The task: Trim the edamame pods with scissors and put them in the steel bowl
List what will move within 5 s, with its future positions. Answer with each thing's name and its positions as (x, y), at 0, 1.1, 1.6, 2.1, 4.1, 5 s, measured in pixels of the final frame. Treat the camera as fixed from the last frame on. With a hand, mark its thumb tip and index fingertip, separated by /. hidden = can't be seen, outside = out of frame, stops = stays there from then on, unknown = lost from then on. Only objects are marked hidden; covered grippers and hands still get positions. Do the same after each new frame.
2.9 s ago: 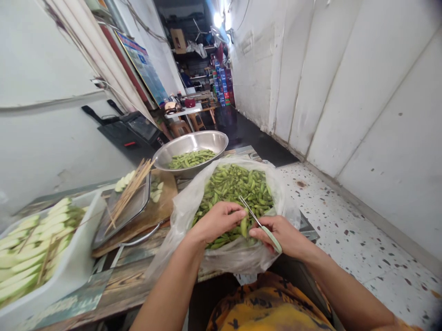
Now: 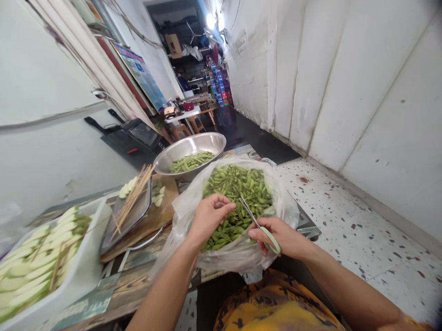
scissors with pale green handles: (260, 227) (256, 225) (254, 224) (264, 219) stops
right hand: (248, 232)/(252, 239) (244, 231)/(246, 237) (242, 230)/(254, 240) (253, 220)/(253, 227) (251, 222)/(250, 228) (250, 224)/(251, 229)

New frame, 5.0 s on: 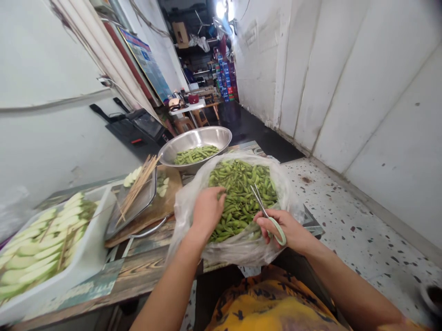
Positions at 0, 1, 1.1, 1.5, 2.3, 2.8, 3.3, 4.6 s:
scissors with pale green handles: (267, 217) (265, 221) (264, 221) (262, 219) (264, 216) (260, 223) (262, 223) (264, 223)
green edamame pod: hidden (230, 195) (234, 197) (239, 201) (233, 197) (238, 201) (243, 211) hidden
left hand: (228, 197)/(229, 193) (230, 194)/(227, 198) (234, 196)/(229, 200) (241, 200)/(237, 204) (237, 193)/(233, 201) (245, 201)/(239, 207) (247, 207)/(242, 214) (240, 201)/(240, 203)
right hand: (256, 219)/(255, 224) (253, 224)/(252, 228) (252, 225)/(252, 231) (247, 222)/(249, 228) (251, 219)/(255, 228) (248, 230)/(251, 233) (250, 230)/(258, 236) (252, 228)/(253, 232)

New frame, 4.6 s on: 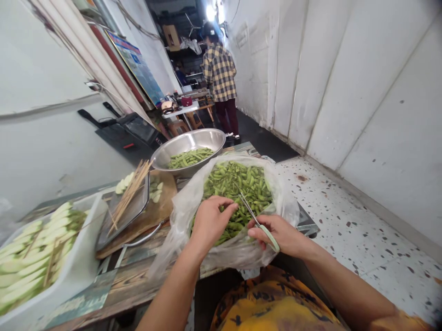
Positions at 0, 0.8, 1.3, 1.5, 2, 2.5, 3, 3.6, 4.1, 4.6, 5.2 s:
green edamame pod: (234, 205) (238, 215) (239, 206) (241, 210) hidden hidden hidden hidden hidden hidden hidden
green edamame pod: hidden hidden hidden hidden hidden hidden (218, 199) (239, 208) (228, 201) (233, 205) hidden
left hand: (235, 204)/(235, 205) (240, 212)/(240, 216) (239, 201)/(234, 207) (243, 204)/(238, 210) (217, 191)/(214, 201) (218, 203)/(215, 207) (220, 201)/(219, 202) (240, 209)/(238, 219) (237, 202)/(232, 205) (239, 203)/(231, 209) (231, 212)/(231, 211)
right hand: (247, 231)/(250, 234) (248, 235)/(253, 239) (247, 229)/(246, 233) (246, 228)/(250, 235) (249, 224)/(250, 229) (248, 229)/(252, 233) (248, 230)/(252, 235) (245, 227)/(248, 231) (246, 226)/(248, 231) (244, 229)/(256, 237) (249, 221)/(251, 227)

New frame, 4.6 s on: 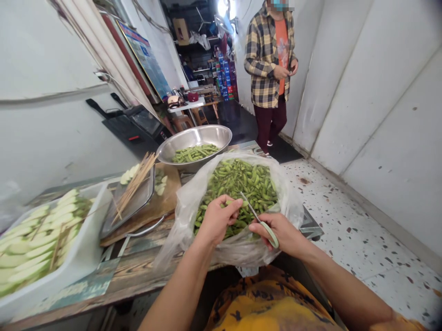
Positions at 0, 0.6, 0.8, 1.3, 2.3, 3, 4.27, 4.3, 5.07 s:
scissors with pale green handles: (260, 222) (266, 217) (265, 220) (262, 219) (262, 219) (272, 209) (265, 220) (265, 221) (265, 217)
green edamame pod: hidden hidden (232, 203) (243, 203) (240, 199) hidden hidden hidden hidden
green edamame pod: hidden hidden hidden hidden hidden (250, 215) (231, 196) (230, 196) hidden
left hand: (245, 201)/(236, 207) (235, 209)/(234, 208) (235, 206)/(235, 208) (245, 204)/(244, 207) (242, 199)/(237, 201) (251, 218)/(253, 216) (243, 199)/(237, 200) (242, 198)/(237, 200) unknown
right hand: (248, 227)/(259, 235) (254, 220)/(254, 226) (254, 223)/(254, 229) (249, 226)/(251, 230) (249, 222)/(259, 234) (260, 211)/(259, 218) (256, 223)/(253, 228) (255, 224)/(252, 229) (252, 221)/(256, 229)

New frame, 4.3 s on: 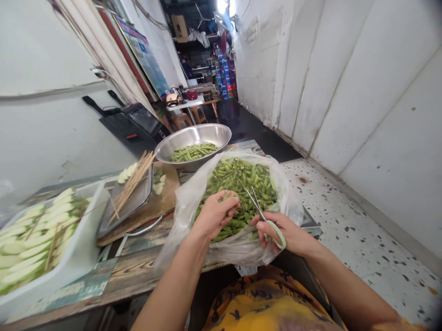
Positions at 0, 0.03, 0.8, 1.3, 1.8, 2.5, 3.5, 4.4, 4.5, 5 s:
green edamame pod: hidden hidden hidden hidden (238, 198) (241, 206) (247, 211) hidden hidden hidden
right hand: (256, 222)/(253, 228) (255, 224)/(252, 229) (252, 221)/(256, 229) (258, 218)/(257, 226) (252, 223)/(254, 229) (251, 225)/(256, 231) (248, 228)/(252, 232) (255, 221)/(256, 227) (254, 221)/(255, 227) (252, 225)/(253, 230)

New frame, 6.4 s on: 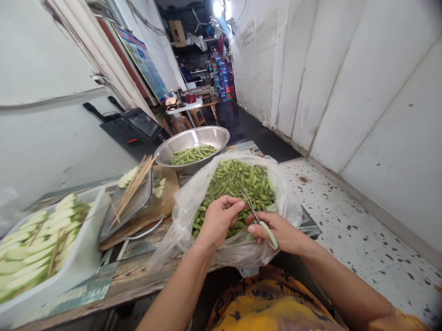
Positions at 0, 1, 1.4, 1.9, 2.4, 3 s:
left hand: (247, 202)/(241, 205) (221, 203)/(219, 205) (239, 204)/(237, 204) (245, 210)/(244, 211) (240, 203)/(235, 204) (244, 210)/(239, 212)
right hand: (247, 227)/(248, 229) (254, 219)/(253, 225) (248, 229)/(249, 233) (246, 234)/(250, 236) (249, 226)/(250, 230) (246, 226)/(255, 234)

